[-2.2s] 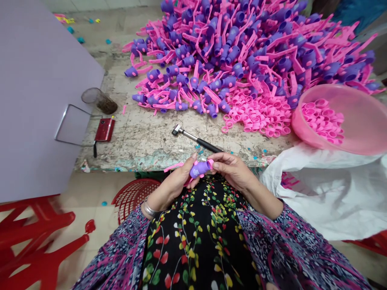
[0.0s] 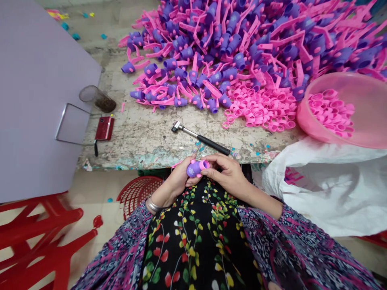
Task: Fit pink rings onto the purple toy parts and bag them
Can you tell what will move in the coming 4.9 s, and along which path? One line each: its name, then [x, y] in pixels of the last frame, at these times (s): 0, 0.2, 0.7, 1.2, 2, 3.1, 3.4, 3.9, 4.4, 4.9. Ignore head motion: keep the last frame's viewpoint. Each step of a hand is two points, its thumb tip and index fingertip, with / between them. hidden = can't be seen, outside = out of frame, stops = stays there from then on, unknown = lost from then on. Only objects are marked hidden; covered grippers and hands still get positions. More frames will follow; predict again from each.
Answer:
purple toy part with pink handles: [194, 168] [194, 169] [194, 170] [195, 171] [197, 170] [209, 175] [210, 175] [205, 171] [201, 171] [195, 167]
pink plastic ring: [204, 165] [204, 165] [204, 166] [206, 167] [207, 167] [218, 175] [218, 175] [215, 170] [210, 169] [204, 163]
left hand: [197, 153]/[202, 172] [197, 153]/[200, 175] [196, 153]/[198, 176] [198, 153]/[204, 176] [198, 153]/[204, 177] [204, 160]/[206, 165] [204, 160]/[207, 165] [204, 158]/[205, 164] [203, 156]/[201, 164] [196, 153]/[197, 165]
right hand: [201, 171]/[200, 163] [200, 171]/[199, 164] [201, 172]/[200, 164] [211, 162]/[200, 163] [209, 162]/[200, 162] [212, 146]/[197, 160] [211, 149]/[199, 160] [213, 141]/[196, 154] [214, 142]/[195, 153] [205, 171]/[204, 158]

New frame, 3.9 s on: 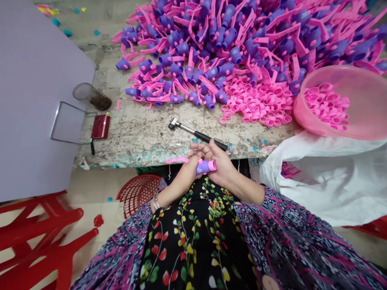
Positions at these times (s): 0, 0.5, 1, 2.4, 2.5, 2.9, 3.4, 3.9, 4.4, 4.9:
purple toy part with pink handles: [203, 167] [198, 166] [192, 163] [209, 169] [206, 170] [195, 173] [158, 170] [155, 152] [156, 137] [160, 137]
pink plastic ring: [212, 165] [208, 164] [202, 159] [216, 169] [213, 170] [202, 172] [159, 163] [158, 143] [161, 129] [165, 130]
small hammer with black handle: [197, 134] [197, 134] [197, 134] [197, 134] [197, 134] [197, 134] [197, 135] [196, 140] [216, 127] [202, 140]
left hand: [202, 153]/[203, 160] [200, 151]/[198, 159] [193, 148]/[195, 160] [201, 156]/[206, 165] [199, 156]/[204, 164] [191, 160]/[196, 167] [154, 160]/[161, 171] [149, 146]/[157, 154] [151, 132]/[158, 142] [154, 130]/[160, 138]
right hand: [210, 136]/[193, 149] [211, 137]/[192, 149] [201, 165]/[201, 153] [210, 140]/[197, 148] [203, 142]/[194, 151] [185, 146]/[178, 152] [206, 143]/[207, 135] [202, 143]/[201, 141] [210, 144]/[203, 139] [207, 148]/[201, 141]

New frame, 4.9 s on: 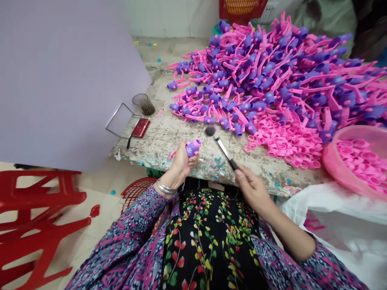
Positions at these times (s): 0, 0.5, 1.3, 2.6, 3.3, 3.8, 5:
purple toy part with pink handles: [192, 148] [192, 147] [203, 159] hidden hidden hidden hidden
pink plastic ring: [198, 143] [198, 142] [211, 154] hidden hidden hidden hidden
small hammer with black handle: [232, 162] [225, 168] [231, 155] stops
purple toy part with pink handles: [250, 128] [250, 128] [250, 128] [250, 128] [255, 120] [246, 164] [227, 180]
left hand: [188, 141]/[193, 149] [188, 140]/[194, 150] [202, 150]/[207, 165] [220, 165]/[218, 171] [220, 167]/[217, 173] [221, 168]/[216, 173] [221, 169]/[225, 184]
right hand: [235, 171]/[228, 162] [238, 172]/[232, 164] [235, 162]/[235, 153] [310, 171]/[306, 163] [250, 124]/[254, 120] [253, 160]/[250, 160] [230, 187]/[236, 162]

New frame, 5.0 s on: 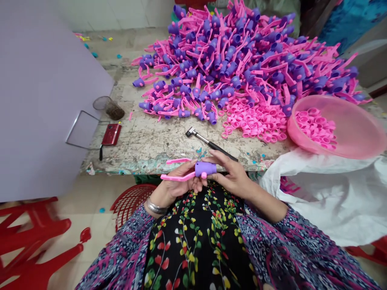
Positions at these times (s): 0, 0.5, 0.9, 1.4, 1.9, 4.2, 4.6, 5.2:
purple toy part with pink handles: [205, 169] [205, 168] [219, 155] [205, 171] [200, 169] [188, 164] [185, 163] [179, 161]
left hand: [198, 160]/[205, 174] [197, 161]/[204, 177] [202, 166]/[204, 168] [205, 164]/[209, 174] [197, 159]/[198, 185] [182, 158]/[195, 167] [178, 155]/[195, 165] [193, 166]/[192, 159]
right hand: [209, 175]/[207, 150] [209, 175]/[206, 153] [218, 155]/[219, 152] [202, 174]/[199, 168] [196, 173]/[195, 166] unknown

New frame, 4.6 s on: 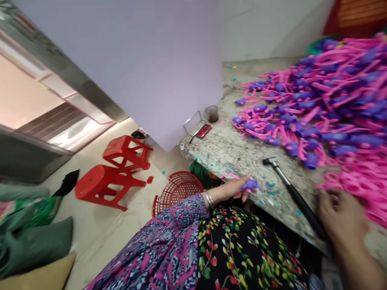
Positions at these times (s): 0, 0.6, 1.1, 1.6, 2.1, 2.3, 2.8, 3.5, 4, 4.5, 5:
purple toy part with pink handles: [250, 185] [247, 179] [260, 180] [261, 183] [263, 192] [263, 192] [263, 195] [265, 195] [269, 206] stops
pink plastic ring: hidden [307, 193] [283, 203] [282, 208] [280, 212] [280, 213] [275, 217] [298, 210] [295, 213] [291, 212] [288, 213]
left hand: [249, 174]/[258, 194] [262, 193]/[261, 186] [281, 200]/[278, 189] [279, 205]/[272, 200] [281, 212]/[275, 201] [281, 211]/[276, 195] [279, 217]/[271, 206] [268, 183]/[278, 200] [272, 198]/[270, 216] [270, 199]/[257, 219] [273, 198]/[256, 220]
right hand: [320, 191]/[319, 195] [305, 198]/[319, 188] [283, 211]/[285, 195] [280, 215]/[285, 199] [286, 213]/[277, 206] [286, 213]/[280, 206] [283, 215]/[277, 213] [304, 214]/[298, 201] [302, 218]/[295, 205] [294, 217]/[293, 206] [287, 218]/[289, 207]

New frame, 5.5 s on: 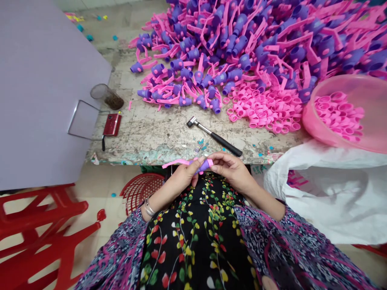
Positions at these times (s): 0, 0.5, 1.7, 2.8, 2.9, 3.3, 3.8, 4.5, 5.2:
purple toy part with pink handles: [202, 165] [202, 166] [196, 169] [208, 173] [208, 173] [211, 177] [210, 178] [203, 173] [203, 172]
pink plastic ring: [210, 163] [208, 162] [206, 166] [217, 173] [218, 173] [220, 177] [218, 180] [212, 172] [212, 171]
left hand: [201, 157]/[196, 185] [198, 158]/[197, 182] [199, 156]/[201, 174] unknown
right hand: [210, 167]/[208, 159] [209, 165]/[205, 158] [203, 173]/[201, 162] [216, 138]/[193, 155] [214, 138]/[194, 155] [215, 143]/[196, 159] [211, 149]/[198, 160] [217, 141]/[194, 152] [215, 141]/[195, 152]

